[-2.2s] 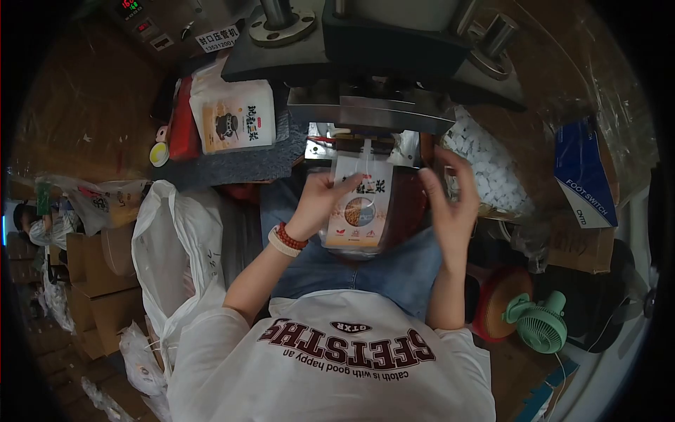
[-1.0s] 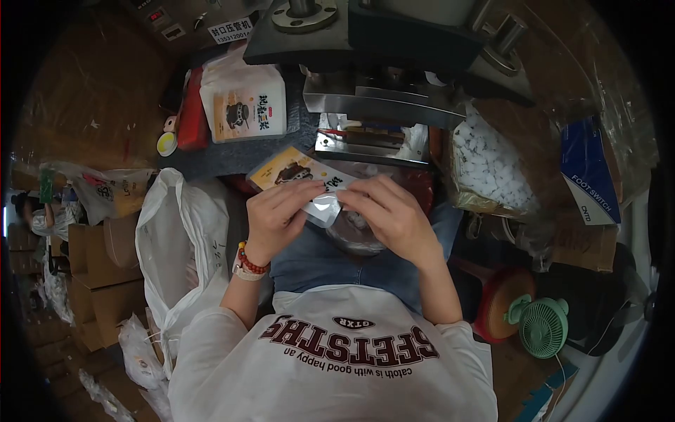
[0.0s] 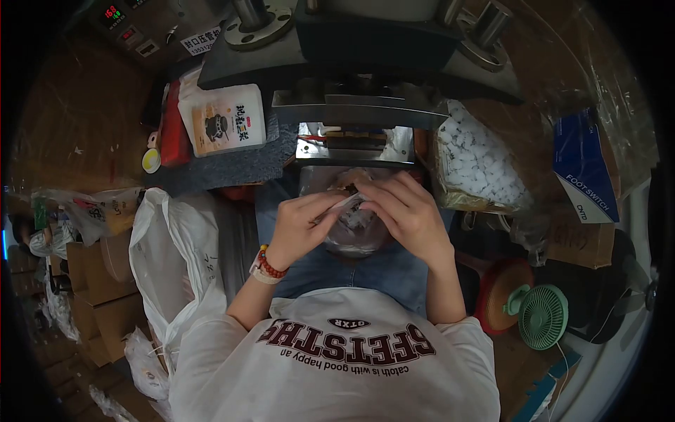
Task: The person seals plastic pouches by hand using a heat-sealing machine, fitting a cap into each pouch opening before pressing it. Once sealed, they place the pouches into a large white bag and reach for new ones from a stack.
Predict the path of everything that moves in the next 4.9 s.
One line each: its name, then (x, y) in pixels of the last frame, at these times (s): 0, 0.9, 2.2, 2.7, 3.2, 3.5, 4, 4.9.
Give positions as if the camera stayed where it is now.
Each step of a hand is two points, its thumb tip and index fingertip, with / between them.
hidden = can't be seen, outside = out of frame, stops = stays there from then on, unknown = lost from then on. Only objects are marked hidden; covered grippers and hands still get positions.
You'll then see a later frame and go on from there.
printed plastic pouch: (225, 121) (225, 121) (225, 121) (205, 129) (235, 175) (274, 192) (352, 204) (327, 231)
printed plastic pouch: hidden hidden hidden hidden (220, 136) (220, 136) (220, 136) (247, 164)
white spout cap: hidden hidden hidden hidden hidden (369, 217) (358, 150) hidden
left hand: (330, 213)/(343, 198) (334, 217)/(344, 199) (276, 99)/(240, 72) (251, 113)/(204, 100) (243, 194)/(244, 179) (267, 220)/(277, 197) (348, 191)/(352, 195) (266, 191)/(264, 172)
right hand: (369, 208)/(367, 189) (369, 217)/(366, 188) (309, 409)/(283, 408) (452, 141)/(455, 123) (463, 135)/(471, 130) (360, 225)/(367, 205) (414, 175)/(427, 152) (464, 157)/(466, 142)

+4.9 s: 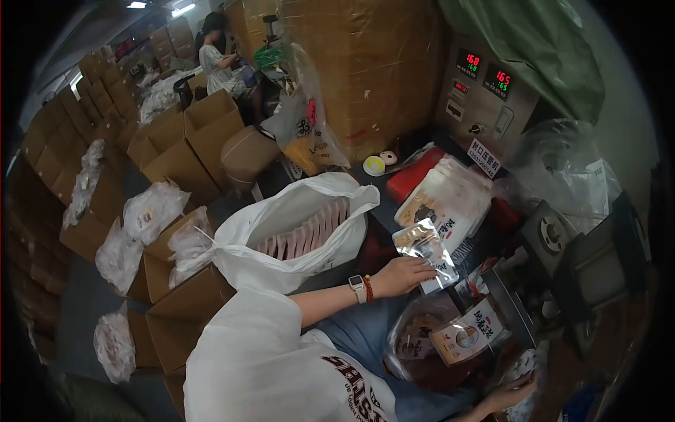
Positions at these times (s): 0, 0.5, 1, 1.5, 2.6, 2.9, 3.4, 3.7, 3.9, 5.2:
printed plastic pouch: (425, 253) (426, 255) (434, 275) (433, 322) (425, 343) stops
left hand: (419, 281)/(435, 273) (419, 279)/(434, 273) (425, 290)/(440, 284) (422, 344)/(438, 341) (410, 353)/(427, 349) unknown
right hand: (528, 372)/(536, 365) (510, 385)/(522, 380) (493, 377)/(501, 370) unknown

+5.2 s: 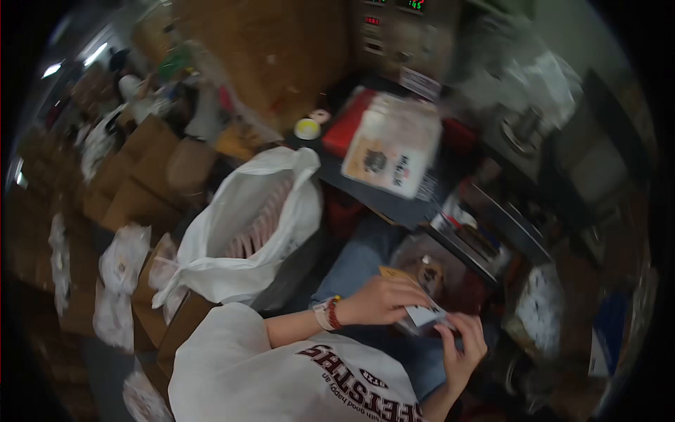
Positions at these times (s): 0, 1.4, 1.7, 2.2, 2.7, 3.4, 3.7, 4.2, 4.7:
printed plastic pouch: (415, 299) (469, 273) (469, 268) (469, 268) hidden hidden hidden hidden hidden
printed plastic pouch: (384, 161) (384, 161) (384, 161) (414, 241) (461, 285) (483, 266) (483, 266) hidden hidden
printed plastic pouch: hidden hidden hidden (401, 169) (401, 169) (405, 195) (440, 247) (467, 283) (488, 263)
white spout cap: hidden hidden hidden (479, 282) (480, 250) hidden hidden hidden hidden
white spout cap: hidden hidden hidden hidden hidden hidden (469, 278) (479, 250) hidden
left hand: (408, 308)/(425, 304) (474, 247)/(472, 255) (453, 222)/(443, 193) (398, 250)/(417, 238) (461, 270)/(455, 275) (394, 227)/(406, 198) (407, 255)/(431, 246) (463, 270)/(461, 272) (435, 200)/(434, 171)
right hand: (439, 325)/(450, 317) (531, 288)/(539, 284) (530, 294)/(536, 289) (476, 293)/(502, 278) (515, 292)/(536, 279) (536, 290)/(546, 283) (464, 286)/(473, 270) (521, 292)/(538, 279) (537, 296)/(540, 290)

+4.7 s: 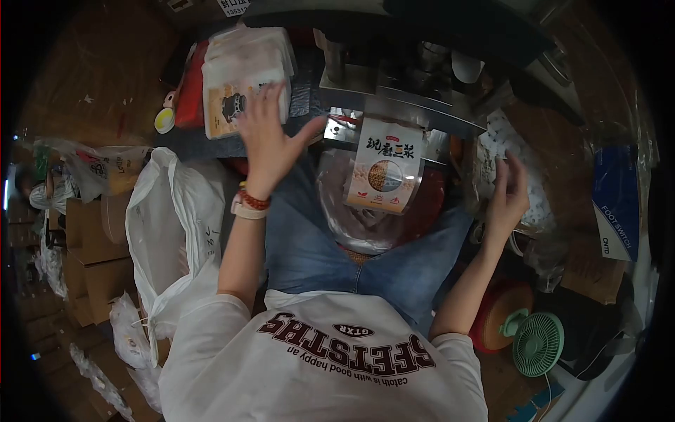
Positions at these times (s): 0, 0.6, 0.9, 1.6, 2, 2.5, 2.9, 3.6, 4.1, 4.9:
printed plastic pouch: (243, 105) (327, 195) (383, 196) (394, 167) (394, 167) hidden hidden hidden hidden hidden
printed plastic pouch: hidden (245, 106) (245, 106) (252, 110) (318, 175) (386, 185) (384, 183) (384, 183) hidden hidden
printed plastic pouch: hidden hidden hidden hidden (246, 103) (246, 103) (246, 103) (264, 145) (324, 191) (384, 193)
white spout cap: hidden (376, 234) (399, 147) (400, 134) (401, 127) hidden hidden hidden hidden hidden
white spout cap: hidden hidden hidden hidden (364, 188) (394, 125) (392, 135) (389, 155) hidden hidden
white spout cap: hidden hidden hidden hidden hidden hidden hidden hidden (434, 224) (401, 170)
left hand: (305, 111)/(281, 82) (328, 210)/(346, 195) (380, 172)/(380, 174) (277, 149)/(263, 113) (310, 193)/(330, 175) (384, 156)/(388, 164) (350, 127)/(333, 108) (269, 164)/(279, 147) (319, 210)/(336, 194) (373, 196)/(376, 190)
right hand: (500, 166)/(501, 156) (373, 215)/(385, 212) (449, 174)/(464, 145) (490, 162)/(500, 146) (379, 204)/(381, 182) (486, 167)/(495, 157) (481, 173)/(490, 161) (482, 165)/(486, 154) (420, 235)/(435, 209) (422, 193)/(435, 154)

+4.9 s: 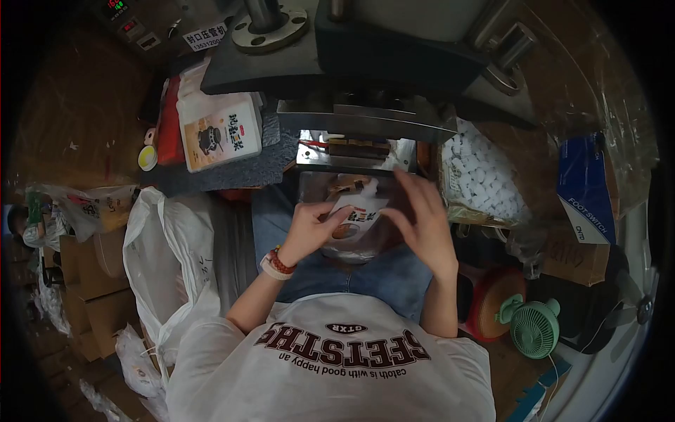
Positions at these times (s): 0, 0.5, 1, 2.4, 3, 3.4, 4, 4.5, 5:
printed plastic pouch: (353, 214) (353, 190) (355, 191) hidden hidden hidden hidden hidden hidden
printed plastic pouch: (220, 136) (220, 136) (254, 185) (355, 187) (355, 187) hidden hidden hidden hidden
printed plastic pouch: hidden hidden (217, 136) (217, 136) (270, 200) (351, 229) (351, 185) (351, 185) hidden
printed plastic pouch: hidden hidden hidden hidden (217, 139) (217, 139) (217, 139) (272, 200) (355, 203)
white spout cap: hidden hidden (391, 192) hidden (358, 153) hidden hidden hidden hidden
white spout cap: hidden hidden hidden hidden (328, 230) (364, 182) (360, 166) (356, 152) hidden
white spout cap: hidden hidden hidden hidden hidden hidden hidden (337, 216) (360, 146)
left hand: (347, 214)/(350, 208) (338, 158)/(336, 156) (257, 208)/(265, 185) (328, 157)/(315, 146) (277, 217)/(294, 196) (352, 209)/(355, 208) (262, 142)/(235, 117) (276, 219)/(291, 200) (355, 174)/(359, 179)
right hand: (390, 208)/(397, 171) (457, 179)/(461, 168) (391, 205)/(413, 173) (452, 165)/(457, 154) (347, 226)/(340, 206) (390, 200)/(400, 174) (457, 168)/(461, 159) (347, 224)/(345, 204) (452, 175)/(464, 156)

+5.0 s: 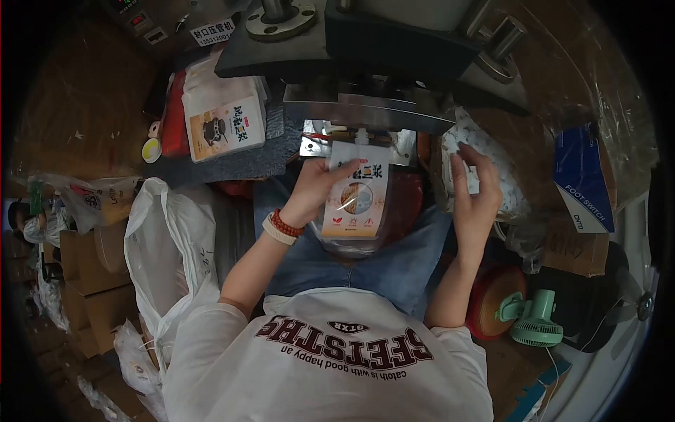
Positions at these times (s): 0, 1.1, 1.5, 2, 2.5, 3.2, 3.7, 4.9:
printed plastic pouch: (225, 127) (310, 207) (356, 190) (348, 199) stops
small bunch of printed pouches: hidden (224, 123) (224, 123) (224, 123) (216, 119) (213, 121) (212, 95) (209, 130)
white spout cap: (362, 137) (356, 169) hidden hidden hidden hidden hidden hidden
white spout cap: hidden (345, 222) (363, 136) (360, 138) (357, 139) hidden hidden hidden
left hand: (357, 165)/(360, 170) (300, 224)/(320, 208) (355, 161)/(361, 166) (300, 133)/(296, 130) (269, 100)/(231, 75) (262, 107)/(228, 78) (204, 122)/(181, 99) (193, 142)/(185, 117)
right hand: (451, 165)/(463, 146) (344, 227)/(341, 191) (445, 185)/(456, 165) (458, 200)/(456, 191) (427, 224)/(426, 215) (411, 236)/(411, 226) (385, 247)/(384, 238) (231, 121)/(221, 109)

